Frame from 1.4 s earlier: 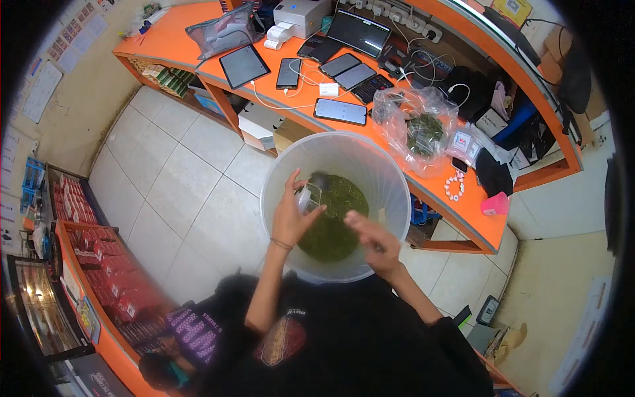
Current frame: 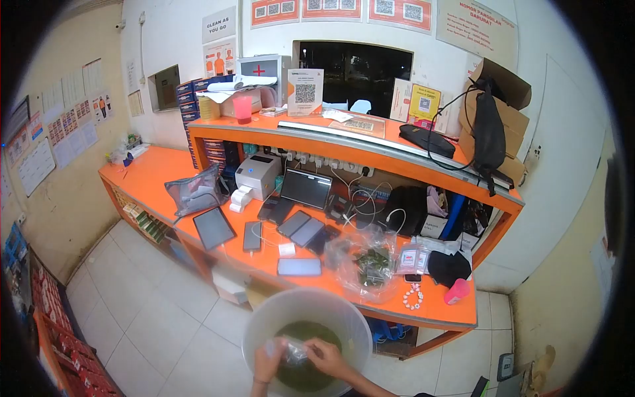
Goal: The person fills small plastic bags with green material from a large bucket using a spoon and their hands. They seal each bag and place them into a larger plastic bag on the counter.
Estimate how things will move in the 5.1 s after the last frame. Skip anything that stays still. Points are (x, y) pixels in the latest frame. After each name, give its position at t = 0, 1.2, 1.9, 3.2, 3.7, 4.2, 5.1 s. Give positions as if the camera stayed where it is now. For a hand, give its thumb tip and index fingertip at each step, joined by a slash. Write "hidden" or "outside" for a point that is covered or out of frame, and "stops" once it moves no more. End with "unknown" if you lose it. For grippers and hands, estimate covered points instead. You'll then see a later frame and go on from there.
bunch of empty small plastic bags: (272, 348) (282, 335) (298, 334) hidden (320, 323) (304, 353) (302, 363)
small clear zip bag: hidden hidden (306, 351) hidden hidden (320, 341) (315, 358)
left hand: (284, 340)/(286, 342) (291, 337)/(280, 330) (308, 330)/(312, 325) unknown
right hand: (305, 346)/(305, 344) (318, 361)/(323, 358) (309, 344)/(313, 341) unknown

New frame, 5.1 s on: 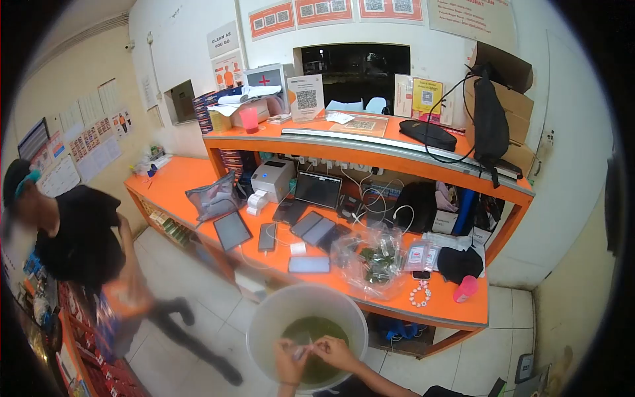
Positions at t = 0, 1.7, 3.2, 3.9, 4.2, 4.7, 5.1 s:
black long-handled spoon: hidden hidden (278, 326) (314, 354) (321, 338) (307, 356) (326, 319)
bunch of empty small plastic bags: (297, 352) hidden (253, 347) (255, 355) (259, 359) (258, 362) (266, 355)
small clear zip bag: (309, 348) hidden (260, 338) (262, 347) (264, 348) (265, 354) (271, 346)
left hand: (310, 347)/(305, 344) (321, 345)/(309, 338) (268, 338)/(249, 327) (270, 340)/(243, 335) (275, 344)/(247, 340) (271, 345)/(244, 343) (281, 343)/(254, 337)
right hand: (311, 346)/(315, 343) (326, 338)/(322, 328) (281, 321)/(278, 321) (310, 333)/(311, 339) (317, 319)/(318, 324) (298, 344)/(301, 347) (337, 298)/(335, 303)

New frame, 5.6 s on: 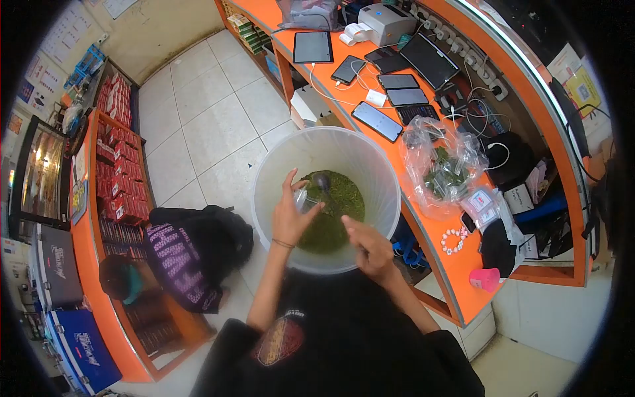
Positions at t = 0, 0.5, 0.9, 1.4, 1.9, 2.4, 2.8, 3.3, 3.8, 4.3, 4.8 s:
black long-handled spoon: (331, 201) (356, 211) (352, 210) (344, 211) (353, 217) hidden hidden hidden (358, 216) hidden hidden
bunch of empty small plastic bags: (299, 199) (305, 206) (305, 218) (300, 214) (312, 220) (321, 175) (349, 178) (326, 204) (312, 207) (318, 211) hidden
small clear zip bag: (311, 201) (320, 201) (328, 219) (331, 214) (334, 220) (346, 185) hidden hidden hidden hidden hidden
small clear zip bag: hidden hidden hidden hidden hidden hidden (348, 209) (330, 228) (344, 194) (337, 191) (331, 202)
left hand: (322, 202)/(293, 167) (330, 210)/(303, 169) (324, 212)/(319, 199) (320, 205)/(321, 205) (331, 213)/(330, 212) (340, 172)/(333, 169) (365, 183)/(367, 167) (342, 203)/(343, 190) (334, 201)/(334, 200) (336, 208)/(333, 207) (331, 213)/(325, 213)
right hand: (353, 234)/(356, 225) (354, 230)/(350, 221) (338, 216)/(337, 208) (343, 216)/(344, 215) (341, 216)/(344, 214) (346, 223)/(350, 221) (356, 210)/(359, 204) (342, 211)/(342, 210) (357, 200)/(352, 201) (344, 206)/(345, 207) (342, 211)/(348, 212)

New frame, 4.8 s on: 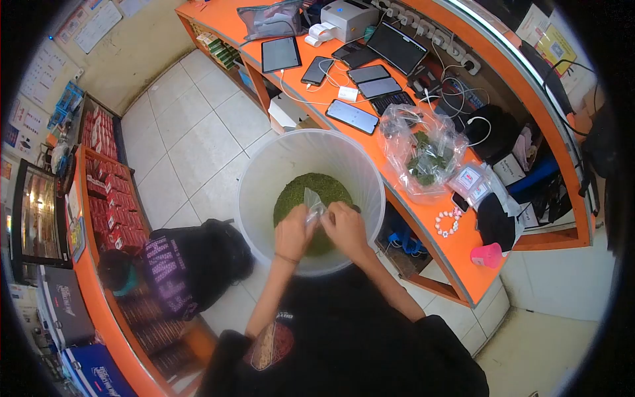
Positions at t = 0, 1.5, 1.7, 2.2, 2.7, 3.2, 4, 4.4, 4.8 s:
black long-handled spoon: hidden (288, 221) (307, 212) (345, 192) (313, 207) (319, 204) (328, 200) (323, 201) hidden
bunch of empty small plastic bags: hidden (252, 219) (250, 219) (267, 211) (286, 207) (288, 209) (287, 216) (292, 220) (274, 201)
small clear zip bag: (313, 203) (260, 211) (259, 200) (278, 202) (296, 201) (301, 201) (316, 217) (317, 224) (300, 205)
left hand: (314, 215)/(308, 215) (271, 202)/(240, 186) (270, 202)/(238, 186) (286, 201)/(262, 182) (308, 207)/(270, 170) (308, 210)/(278, 174) (304, 206)/(306, 206) (310, 210)/(311, 210) (287, 193)/(285, 194)
right hand: (325, 210)/(331, 211) (284, 207)/(289, 216) (309, 186)/(310, 198) (379, 172)/(368, 181) (330, 238)/(332, 228) (340, 229)/(332, 220) (327, 209)/(331, 207) (322, 214)/(325, 211) (335, 220)/(340, 218)

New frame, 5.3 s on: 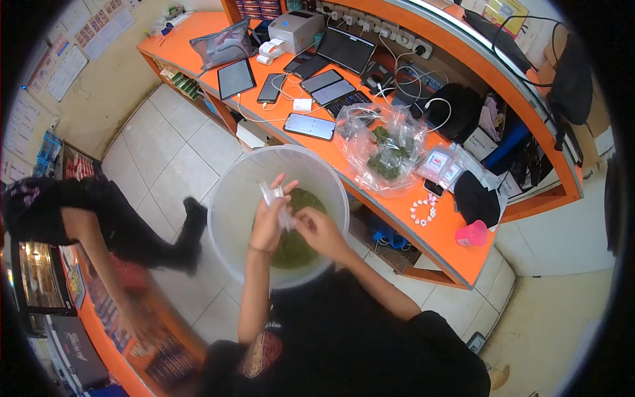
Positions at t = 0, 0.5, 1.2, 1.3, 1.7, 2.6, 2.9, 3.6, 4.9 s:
black long-handled spoon: hidden hidden (307, 220) (305, 220) (310, 218) (319, 215) (308, 214) (275, 211) (285, 190)
bunch of empty small plastic bags: (271, 196) (260, 224) (257, 223) (259, 226) (271, 234) (267, 235) (265, 235) (232, 241) (227, 238)
small clear zip bag: (287, 217) (284, 230) (288, 208) (288, 210) (276, 211) (278, 220) (272, 218) (238, 228) (234, 228)
left hand: (288, 191)/(283, 173) (270, 217)/(273, 204) (263, 220)/(261, 221) (261, 219)/(261, 222) (283, 223)/(285, 221) (278, 227)/(273, 228) (275, 228)/(267, 230) (251, 228)/(225, 213) (244, 226)/(214, 214)
right hand: (295, 223)/(298, 219) (289, 219)/(287, 216) (299, 208)/(300, 207) (298, 208)/(299, 207) (292, 214)/(291, 212) (290, 225)/(297, 223) (284, 225)/(287, 212) (271, 198)/(272, 203) (311, 171)/(301, 179)

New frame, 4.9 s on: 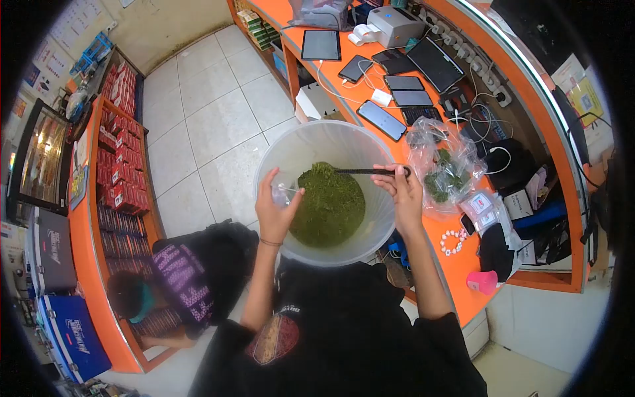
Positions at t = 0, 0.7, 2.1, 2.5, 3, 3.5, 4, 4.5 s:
black long-handled spoon: (363, 172) hidden (368, 207) (362, 184) (365, 190) (368, 195) (370, 200) (367, 203)
bunch of empty small plastic bags: (279, 196) (300, 189) (301, 197) (311, 203) (294, 185) (354, 174) (324, 194) (322, 193)
small clear zip bag: (290, 188) (313, 181) (336, 201) (334, 208) (314, 195) hidden hidden hidden
small clear zip bag: hidden hidden hidden hidden hidden hidden (347, 185) (344, 206)
left hand: (301, 190)/(275, 165) (326, 191)/(289, 153) (324, 192)/(311, 180) (331, 200)/(317, 184) (309, 181)/(296, 172) (373, 173)/(368, 158) (328, 193)/(328, 182) (337, 191)/(332, 193)
right hand: (396, 165)/(382, 168) (365, 227)/(361, 219) (353, 199)/(353, 199) (344, 205)/(347, 201) (353, 211)/(356, 209) (361, 197)/(364, 192) (360, 189)/(356, 193) (354, 196)/(353, 196)

